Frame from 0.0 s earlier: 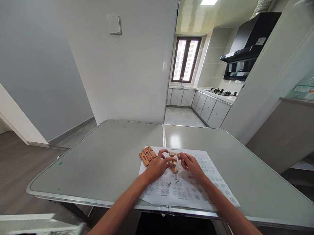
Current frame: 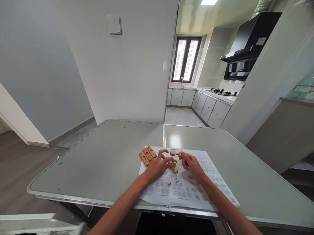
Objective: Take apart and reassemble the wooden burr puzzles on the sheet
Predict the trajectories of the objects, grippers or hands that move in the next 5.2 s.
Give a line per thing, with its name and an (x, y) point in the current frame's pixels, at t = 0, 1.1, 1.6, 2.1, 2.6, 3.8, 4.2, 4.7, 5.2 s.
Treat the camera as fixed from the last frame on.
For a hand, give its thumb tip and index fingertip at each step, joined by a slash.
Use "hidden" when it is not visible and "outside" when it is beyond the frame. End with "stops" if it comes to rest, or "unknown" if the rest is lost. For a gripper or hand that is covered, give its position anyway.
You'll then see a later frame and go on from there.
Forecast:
light wooden notched puzzle piece: (176, 154) (181, 166) (179, 170) (178, 166) (172, 160) hidden hidden hidden (162, 150)
light wooden notched puzzle piece: (175, 168) (173, 166) (173, 166) (173, 164) (169, 159) hidden hidden hidden (159, 150)
light wooden notched puzzle piece: (172, 164) (167, 157) (167, 161) (168, 164) (166, 158) hidden hidden hidden (155, 152)
left hand: (169, 164)/(172, 160) (166, 159)/(167, 154) (168, 162)/(168, 157) (174, 174)/(171, 159) (169, 164)/(166, 155) (169, 164)/(171, 154) (168, 164)/(172, 154) (166, 161)/(168, 153) (166, 166)/(168, 169)
right hand: (183, 152)/(180, 161) (184, 157)/(188, 165) (180, 161)/(185, 169) (177, 160)/(177, 161) (175, 163)/(174, 159) (174, 164)/(170, 154) (175, 164)/(171, 154) (175, 165)/(171, 155) (175, 165)/(170, 157)

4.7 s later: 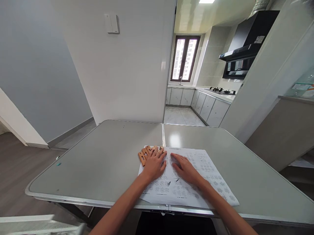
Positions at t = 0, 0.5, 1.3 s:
left hand: (165, 161)/(168, 152) (166, 165)/(168, 169) (166, 167)/(167, 171)

